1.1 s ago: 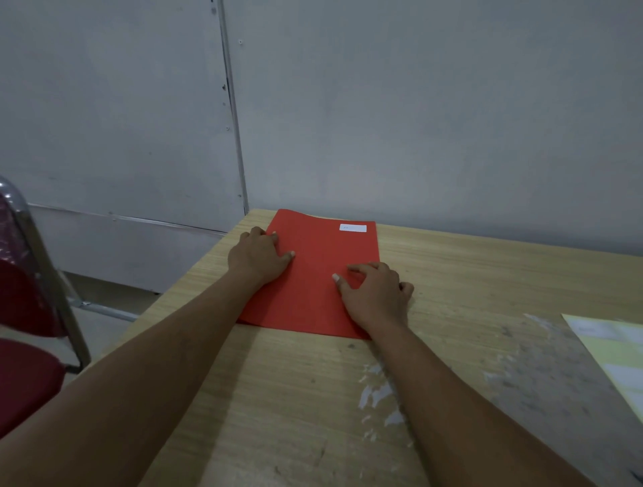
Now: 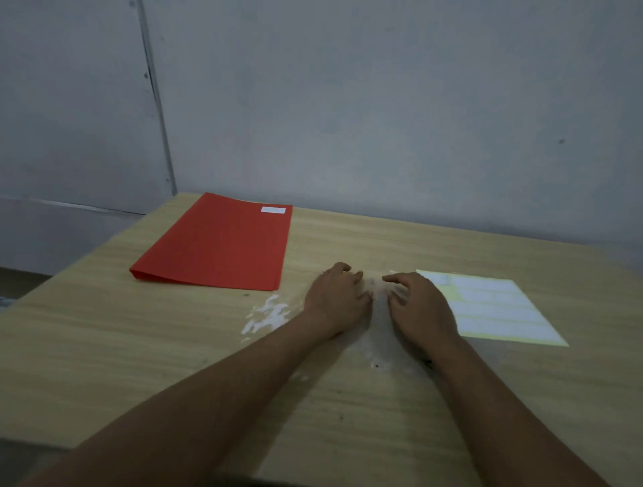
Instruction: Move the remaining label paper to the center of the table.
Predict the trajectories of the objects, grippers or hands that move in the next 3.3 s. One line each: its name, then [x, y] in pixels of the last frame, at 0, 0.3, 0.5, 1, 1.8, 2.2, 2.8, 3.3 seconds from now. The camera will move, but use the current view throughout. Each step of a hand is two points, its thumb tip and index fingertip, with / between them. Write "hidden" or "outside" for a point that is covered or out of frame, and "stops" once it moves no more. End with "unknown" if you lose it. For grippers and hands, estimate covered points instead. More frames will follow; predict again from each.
white label sheet with yellow backing: [487, 306] [487, 306] [463, 301] [452, 300] [469, 286] [492, 273] [504, 261] [505, 262]
left hand: [370, 296]/[359, 281] [414, 309]/[397, 300] [447, 313]/[422, 293] [475, 316]/[442, 288] [499, 294]/[468, 270] [522, 273]/[493, 253] [535, 262]/[506, 245] [535, 262]/[506, 245]
right hand: [395, 296]/[389, 283] [469, 312]/[468, 298] [499, 321]/[504, 303] [522, 331]/[531, 313] [542, 305]/[546, 292] [561, 285]/[564, 273] [575, 272]/[572, 265] [575, 272]/[573, 264]

